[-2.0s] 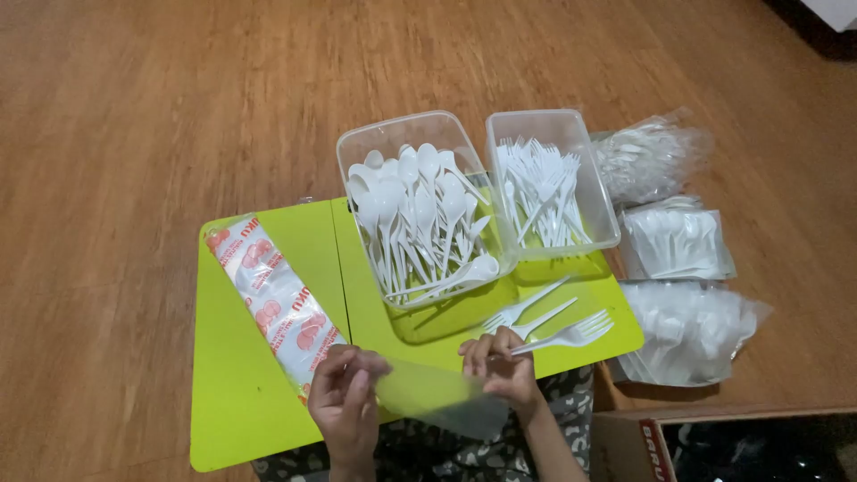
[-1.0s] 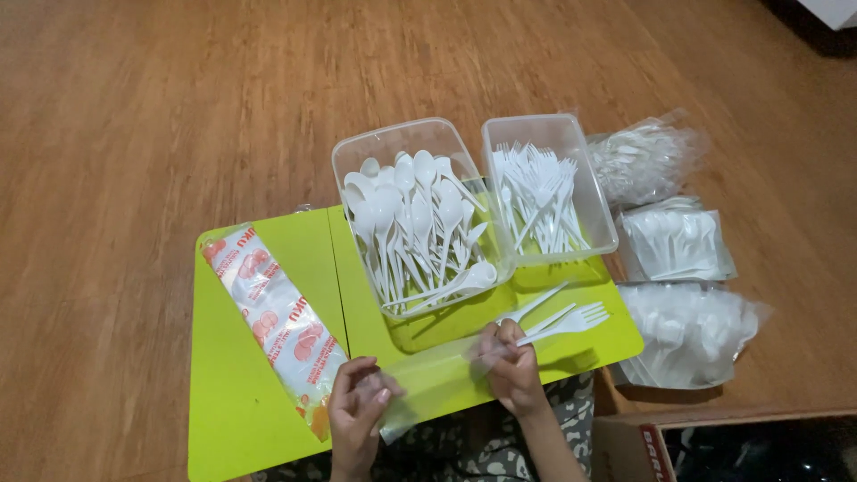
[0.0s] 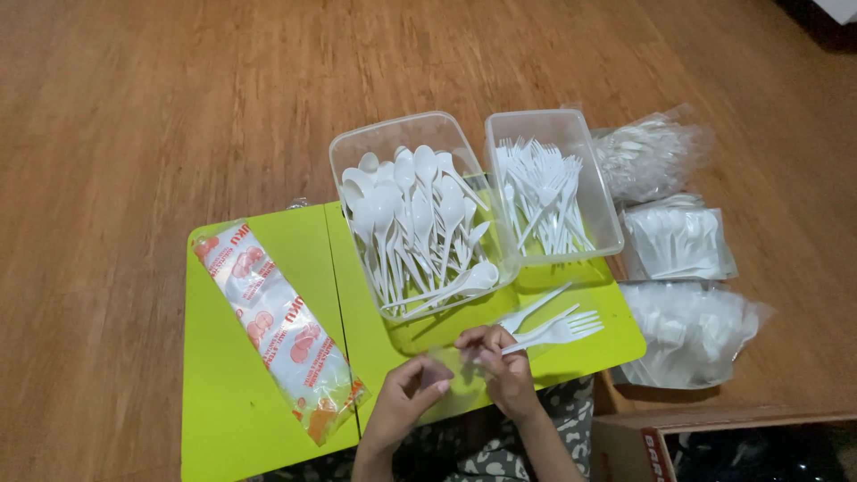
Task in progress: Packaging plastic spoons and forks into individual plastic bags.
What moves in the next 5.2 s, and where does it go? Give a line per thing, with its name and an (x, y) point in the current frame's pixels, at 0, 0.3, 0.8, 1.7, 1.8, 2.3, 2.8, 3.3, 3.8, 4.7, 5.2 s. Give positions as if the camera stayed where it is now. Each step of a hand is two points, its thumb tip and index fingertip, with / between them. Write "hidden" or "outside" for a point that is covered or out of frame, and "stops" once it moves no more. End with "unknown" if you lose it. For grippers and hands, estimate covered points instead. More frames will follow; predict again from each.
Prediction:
clear plastic bag: (449, 380) (440, 386) (438, 388) (448, 397) (448, 397) (446, 398) (447, 395) (447, 396) (447, 397) (448, 400) (438, 419)
white plastic fork: (549, 335) (538, 345) (529, 342) (521, 314) (521, 314) (518, 323) (527, 328) (507, 336) (492, 346) (469, 360) (435, 387)
left hand: (445, 388)/(447, 380) (446, 388)/(427, 389) (446, 387)/(438, 368) (455, 390)/(450, 369) (456, 390)/(449, 369) (454, 386)/(446, 366) (453, 384)/(445, 365) (449, 381)/(447, 361) (450, 381)/(445, 359) (456, 387)/(454, 367) (448, 383)/(440, 353)
right hand: (484, 355)/(493, 355) (506, 343)/(494, 360) (495, 340)/(488, 338) (489, 341)/(487, 311) (488, 341)/(486, 310) (487, 347)/(497, 309) (491, 350)/(501, 314) (483, 355)/(483, 330) (472, 358)/(460, 360) (504, 337)/(488, 326) (468, 354)/(456, 338)

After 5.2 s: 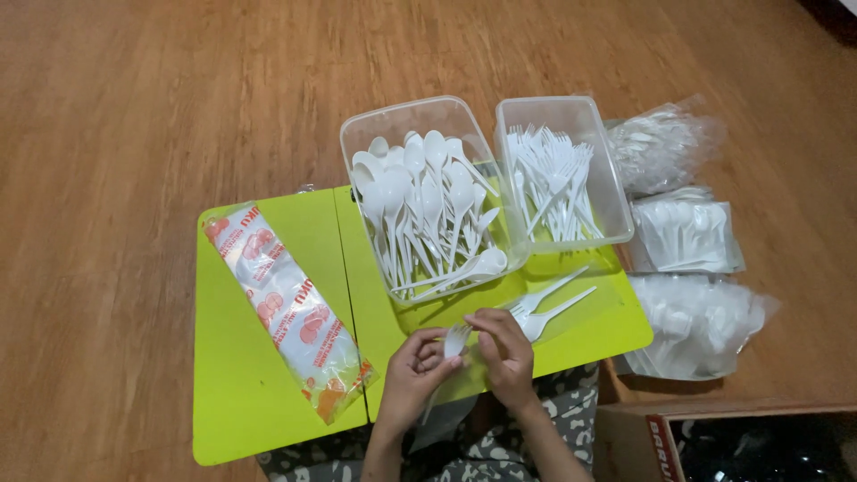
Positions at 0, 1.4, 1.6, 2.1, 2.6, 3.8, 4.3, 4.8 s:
clear plastic bag: (447, 399) (452, 396) (454, 397) (453, 391) (456, 383) (456, 401) stops
white plastic spoon: hidden (522, 271) (531, 289) (534, 297) (545, 293) (471, 368) (460, 376) (459, 377)
left hand: (457, 365)/(450, 336) (446, 362)/(434, 328) (452, 367)/(439, 331) (456, 366)/(433, 326) (455, 370)/(435, 328) (465, 376)/(446, 335) (466, 380)/(453, 336) (467, 388)/(454, 349)
right hand: (479, 337)/(466, 321) (509, 288)/(541, 248) (519, 302)/(527, 278) (524, 310)/(528, 288) (536, 305)/(541, 286) (477, 343)/(480, 312) (479, 374)/(475, 349) (476, 411)/(480, 367)

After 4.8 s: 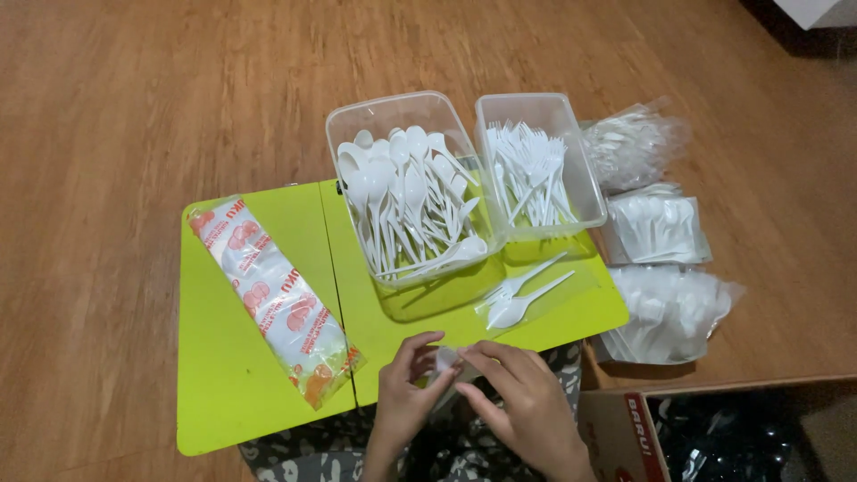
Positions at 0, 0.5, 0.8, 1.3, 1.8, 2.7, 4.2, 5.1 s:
clear plastic bag: (447, 380) (449, 384) (467, 380) (418, 361) (408, 314) (431, 314) stops
white plastic fork: (442, 366) (433, 367) (427, 368) (417, 369) (413, 314) (432, 308) (423, 311) (423, 311)
white plastic spoon: (447, 363) (437, 358) (430, 355) (417, 349) (418, 306) (435, 298) (424, 302) (424, 302)
left hand: (455, 376)/(442, 338) (461, 392)/(454, 342) (470, 397)/(466, 350) (447, 438)/(411, 406) (448, 357)/(441, 328) (455, 343)/(434, 311) (373, 388)/(373, 365) (345, 387)/(340, 362)
right hand: (464, 393)/(467, 351) (459, 411)/(462, 378) (477, 403)/(473, 396) (481, 417)/(458, 389) (465, 355)/(456, 336) (561, 298)/(566, 288) (383, 367)/(389, 359) (350, 368)/(353, 356)

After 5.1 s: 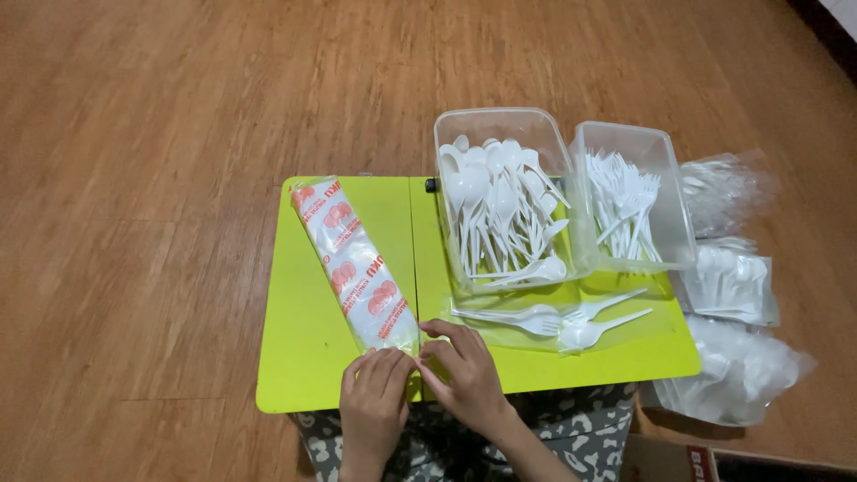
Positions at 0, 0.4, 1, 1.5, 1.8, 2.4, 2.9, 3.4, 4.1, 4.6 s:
left hand: (409, 383)/(411, 357) (406, 376)/(407, 361) (407, 374)/(407, 361) (405, 371)/(406, 362) (406, 370)/(408, 360) (406, 361)/(406, 339) (406, 359)/(400, 348) (396, 357)/(399, 354) (397, 347)/(394, 344) (402, 355)/(393, 344)
right hand: (419, 364)/(427, 353) (418, 367)/(423, 357) (417, 368)/(424, 360) (413, 366)/(423, 359) (412, 362)/(426, 357) (438, 340)/(453, 335) (454, 349)/(460, 340) (461, 340)/(473, 337) (431, 357)/(441, 360) (412, 371)/(414, 364)

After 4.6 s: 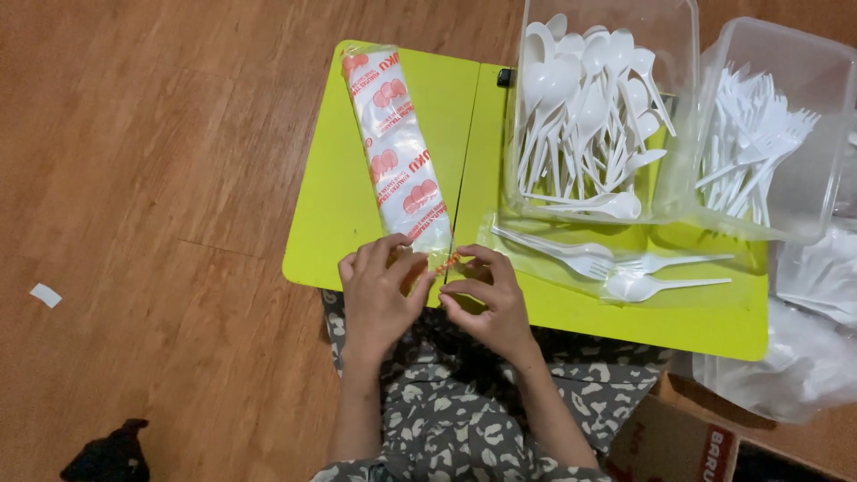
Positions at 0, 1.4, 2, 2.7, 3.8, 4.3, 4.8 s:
red-printed pack of plastic bags: (399, 161) (397, 158) (376, 184) stops
clear plastic bag: hidden (430, 300) (520, 313) (589, 375) (551, 314) (537, 318) (536, 310)
white plastic fork: hidden hidden hidden (802, 165) (631, 237) (569, 263) (543, 265)
left hand: (432, 274)/(425, 262) (422, 265)/(421, 254) (540, 277)/(536, 272) (584, 366)/(589, 349) (559, 277)/(547, 263) (537, 267)/(544, 260) (505, 262)/(516, 257)
right hand: (440, 293)/(443, 287) (440, 310)/(438, 303) (714, 229)/(727, 210) (805, 167)/(819, 168) (611, 255)/(627, 228) (659, 197)/(661, 188) (581, 101)/(597, 89)

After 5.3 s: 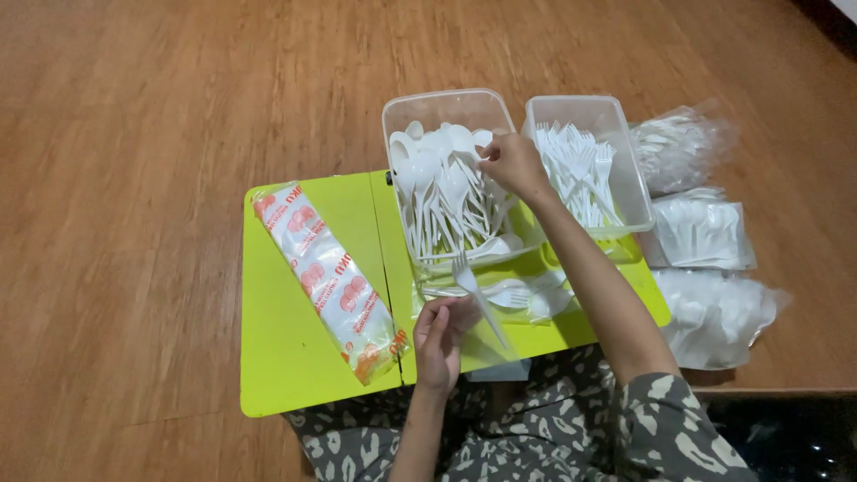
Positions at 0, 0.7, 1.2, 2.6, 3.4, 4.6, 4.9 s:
clear plastic bag: (490, 337) (492, 340) (493, 341) (499, 344) (506, 360) (505, 344) (503, 349)
white plastic fork: (481, 300) (489, 298) (495, 309) (487, 305) (518, 344) (504, 331) (505, 343)
white plastic spoon: (478, 167) (532, 201) (511, 225) (489, 280) (503, 299) (505, 323) (507, 338)
left hand: (443, 308)/(454, 299) (455, 306)/(464, 298) (462, 309)/(469, 300) (482, 318)/(465, 286) (499, 335)/(492, 309) (501, 342)/(495, 300) (503, 351)/(492, 305)
right hand: (483, 167)/(483, 155) (522, 228)/(526, 214) (501, 256)/(508, 239) (486, 291)/(485, 272) (502, 314)/(505, 245) (532, 342)/(526, 309) (533, 363)/(526, 330)

